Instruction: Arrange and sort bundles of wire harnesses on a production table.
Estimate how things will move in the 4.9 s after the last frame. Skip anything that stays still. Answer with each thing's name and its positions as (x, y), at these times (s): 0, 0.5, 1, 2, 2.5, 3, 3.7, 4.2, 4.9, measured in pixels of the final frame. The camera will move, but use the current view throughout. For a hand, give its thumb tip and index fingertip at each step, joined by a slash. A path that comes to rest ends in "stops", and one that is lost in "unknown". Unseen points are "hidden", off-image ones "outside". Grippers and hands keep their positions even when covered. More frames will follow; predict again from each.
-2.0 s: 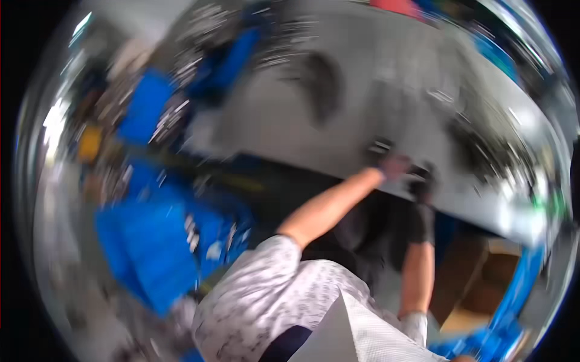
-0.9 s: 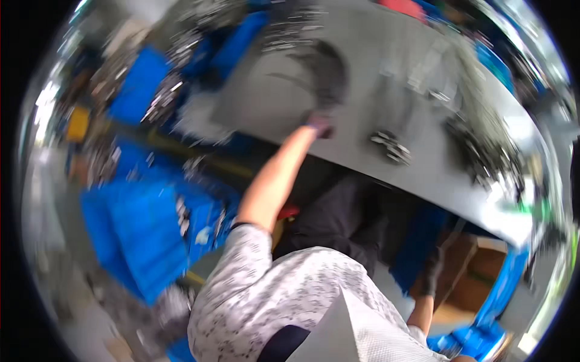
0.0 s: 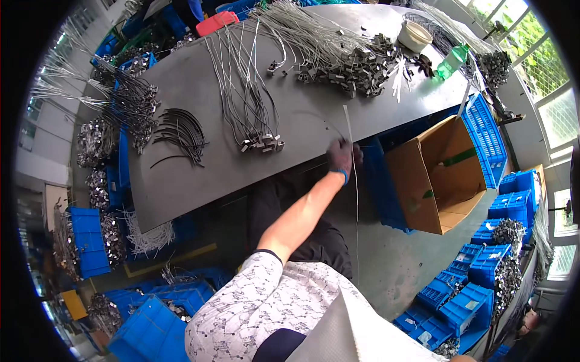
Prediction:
silver wire with metal end: (356, 199) (342, 193) (290, 80) (222, 103) (218, 92) stops
silver wire with metal end: hidden hidden hidden (277, 35) (280, 53) (328, 108) (341, 173) (335, 182) (324, 196)
curved black sleeve: (322, 118) (279, 80) (306, 113) (217, 136) (223, 116) (221, 122) stops
curved black sleeve: hidden hidden hidden hidden hidden hidden (299, 128) (244, 56) (288, 111)
left hand: (350, 141)/(350, 142) (310, 110)/(311, 112) (326, 159)/(323, 162) (214, 162)/(208, 164) (226, 131)/(225, 132) (211, 160)/(210, 164) (330, 160)/(329, 160) (290, 87)/(291, 89) (301, 142)/(299, 143)
right hand: (356, 304)/(357, 300) (367, 288)/(366, 286) (336, 183)/(333, 176) (283, 77)/(288, 74) (306, 105)/(308, 108) (358, 182)/(361, 176) (365, 279)/(365, 275) (374, 286)/(372, 281) (370, 294)/(369, 294)

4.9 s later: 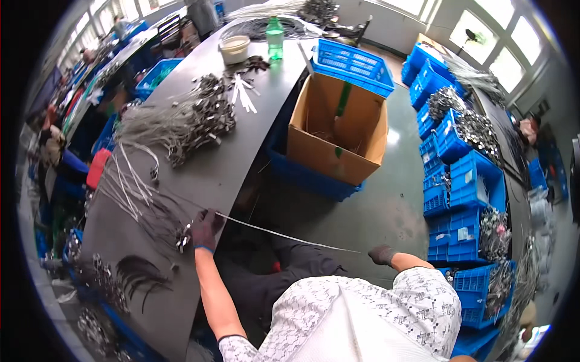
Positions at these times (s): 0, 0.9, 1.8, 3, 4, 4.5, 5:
silver wire with metal end: (263, 230) (147, 198) hidden hidden hidden hidden hidden
silver wire with metal end: hidden hidden (143, 153) (264, 204) (252, 223) (166, 200) (149, 194)
curved black sleeve: (181, 197) (169, 207) hidden hidden hidden hidden hidden
curved black sleeve: hidden hidden hidden (205, 187) (155, 194) (191, 206) (169, 204)
left hand: (208, 210)/(208, 211) (179, 224)/(182, 226) (164, 285)/(167, 290) (236, 198)/(238, 199) (184, 202)/(187, 203) (224, 210)/(228, 213) (183, 221)/(186, 224)
right hand: (377, 257)/(377, 257) (189, 215)/(191, 217) (177, 178)/(180, 181) (354, 258)/(348, 254) (367, 251)/(365, 249) (271, 228)/(269, 226) (190, 214)/(193, 215)

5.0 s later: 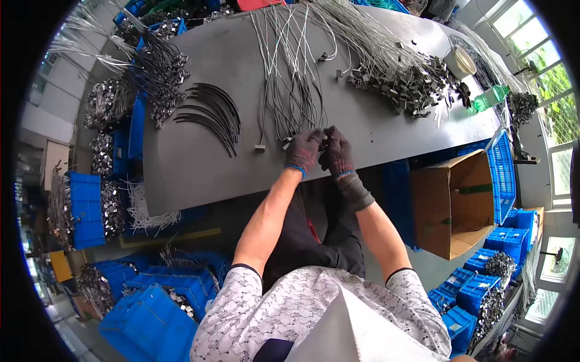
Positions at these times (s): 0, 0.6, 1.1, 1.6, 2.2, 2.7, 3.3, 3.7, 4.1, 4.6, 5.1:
silver wire with metal end: hidden hidden (349, 51) (357, 92) (383, 151) (370, 172) (367, 191) (359, 193) (345, 138) (319, 91) hidden
curved black sleeve: hidden hidden hidden hidden hidden (258, 124) (316, 58) (336, 100) (340, 111) (326, 122) hidden
left hand: (318, 133)/(315, 135) (230, 152)/(221, 157) (231, 154)/(225, 154) (234, 150)/(231, 150) (237, 148)/(236, 150) (308, 153)/(308, 150) (353, 107)/(355, 105) (349, 140)/(348, 139) (355, 154)/(355, 159) (335, 155)/(332, 158) (237, 141)/(226, 145)
right hand: (330, 135)/(328, 137) (318, 63)/(324, 55) (342, 116)/(345, 114) (375, 164)/(376, 163) (393, 232)/(394, 228) (380, 280)/(379, 278) (380, 300)/(378, 295) (380, 297)/(378, 294) (368, 236)/(367, 232) (336, 158)/(334, 157) (330, 79)/(339, 72)

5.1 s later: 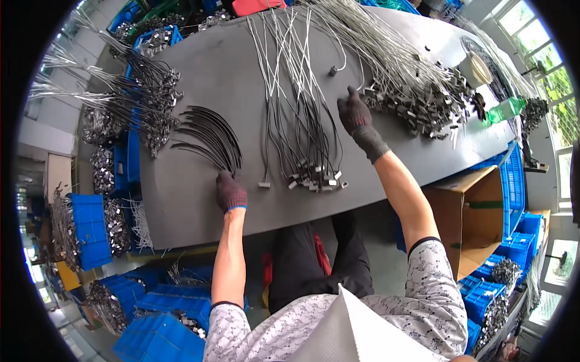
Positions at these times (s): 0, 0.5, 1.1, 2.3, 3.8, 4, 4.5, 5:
silver wire with metal end: (338, 41) (334, 38) (379, 145) (375, 230) hidden hidden hidden hidden
silver wire with metal end: hidden hidden hidden hidden (353, 47) (360, 80) (387, 150) (384, 213)
curved black sleeve: hidden hidden (212, 163) (342, 125) hidden hidden hidden hidden
left hand: (239, 172)/(227, 177) (236, 175)/(229, 177) (251, 185)/(252, 186) (366, 154)/(363, 153) (234, 183)/(228, 187) (227, 181)/(224, 187) (294, 201)/(298, 201) (389, 200)/(389, 203)
right hand: (341, 100)/(350, 90) (338, 77)/(339, 82) (400, 239)/(403, 235) (382, 316)/(381, 315) (345, 99)/(352, 93) (375, 137)/(370, 139) (400, 255)/(403, 254) (375, 318)/(379, 317)

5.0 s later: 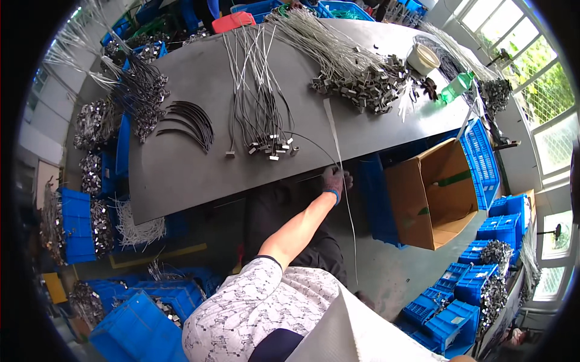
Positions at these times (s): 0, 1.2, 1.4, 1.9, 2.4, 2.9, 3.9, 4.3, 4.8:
silver wire with metal end: (346, 190) (332, 207) (326, 208) (334, 127) (284, 133) (302, 88) hidden hidden hidden
silver wire with metal end: hidden hidden hidden hidden hidden hidden hidden (346, 74) (368, 92)
curved black sleeve: (310, 141) (315, 120) (294, 111) (339, 155) (245, 100) (312, 132) hidden hidden hidden
curved black sleeve: hidden hidden hidden hidden hidden hidden hidden (192, 146) (220, 136)
left hand: (342, 167)/(343, 169) (320, 151)/(318, 151) (308, 145)/(308, 143) (351, 195)/(350, 197) (280, 123)/(281, 127) (323, 178)/(321, 179) (208, 155)/(201, 159) (211, 171)/(210, 175) (230, 155)/(234, 153)
right hand: (354, 297)/(358, 297) (366, 295)/(365, 291) (367, 297)/(365, 294) (349, 228)/(348, 223) (350, 245)/(351, 242) (320, 175)/(322, 173) (356, 102)/(367, 105) (360, 128)/(363, 129) (365, 147)/(360, 153)

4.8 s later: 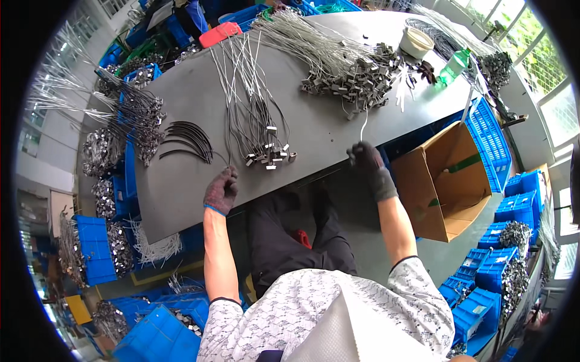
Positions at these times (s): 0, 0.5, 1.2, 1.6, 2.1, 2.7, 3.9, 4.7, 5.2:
bundle of sleeved wire harnesses: (250, 107) (250, 107) (250, 107) (250, 107) (250, 107) (250, 107) (257, 107) (295, 149) (284, 149)
silver wire with metal end: (358, 86) (362, 201) (359, 189) (357, 192) (340, 190) (297, 86) (258, 68) hidden hidden
curved black sleeve: (216, 153) (319, 141) (271, 82) (255, 84) (318, 111) (317, 125) hidden hidden hidden
left hand: (227, 170)/(231, 168) (349, 176)/(351, 177) (308, 102)/(312, 107) (314, 112)/(312, 111) (332, 143)/(332, 144) (325, 170)/(327, 171) (270, 136)/(266, 138) (306, 152)/(310, 157) (251, 74)/(279, 82)
right hand: (363, 144)/(359, 151) (367, 306)/(369, 305) (366, 302)/(367, 297) (370, 300)/(370, 298) (367, 293)/(367, 291) (336, 178)/(330, 174) (256, 114)/(273, 113) (322, 193)/(317, 184) (305, 191)/(310, 184)

